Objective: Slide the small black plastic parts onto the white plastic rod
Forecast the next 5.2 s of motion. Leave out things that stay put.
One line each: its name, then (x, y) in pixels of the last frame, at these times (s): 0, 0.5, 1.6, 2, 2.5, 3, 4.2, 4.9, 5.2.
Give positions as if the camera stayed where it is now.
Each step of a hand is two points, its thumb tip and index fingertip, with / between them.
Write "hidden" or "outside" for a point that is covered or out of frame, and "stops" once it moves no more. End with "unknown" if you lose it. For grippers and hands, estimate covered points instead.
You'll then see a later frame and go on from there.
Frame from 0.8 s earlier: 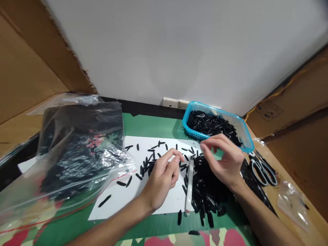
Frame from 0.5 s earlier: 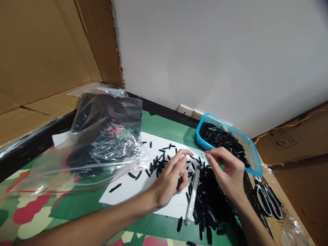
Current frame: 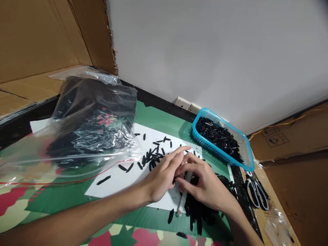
handful of small black plastic parts: (174, 180) hidden hidden hidden (167, 174) hidden hidden (172, 174) (172, 176)
small black plastic part: hidden hidden hidden hidden hidden hidden (188, 155) (202, 144) (203, 142)
left hand: (185, 149)/(189, 149) (186, 154)/(180, 169) (187, 154)/(180, 168) (187, 153)/(177, 167) (180, 143)/(189, 155) unknown
right hand: (177, 179)/(175, 180) (192, 164)/(190, 166) (189, 162)/(188, 164) (191, 160)/(188, 162) (204, 148)/(202, 143) (173, 184)/(172, 184) (192, 158)/(190, 159) (205, 148)/(203, 152) (207, 147)/(206, 152)

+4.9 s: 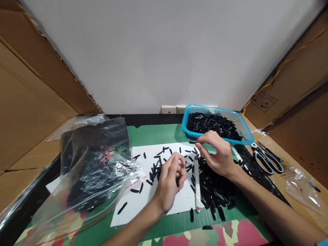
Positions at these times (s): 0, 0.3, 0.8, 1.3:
handful of small black plastic parts: (177, 180) (178, 182) (179, 184) (182, 186)
left hand: (179, 155)/(185, 167) (179, 156)/(186, 169) (180, 156)/(190, 167) (176, 156)/(188, 154)
right hand: (197, 145)/(196, 149) (200, 143)/(200, 147) (212, 134)/(209, 127) (184, 184)/(185, 186)

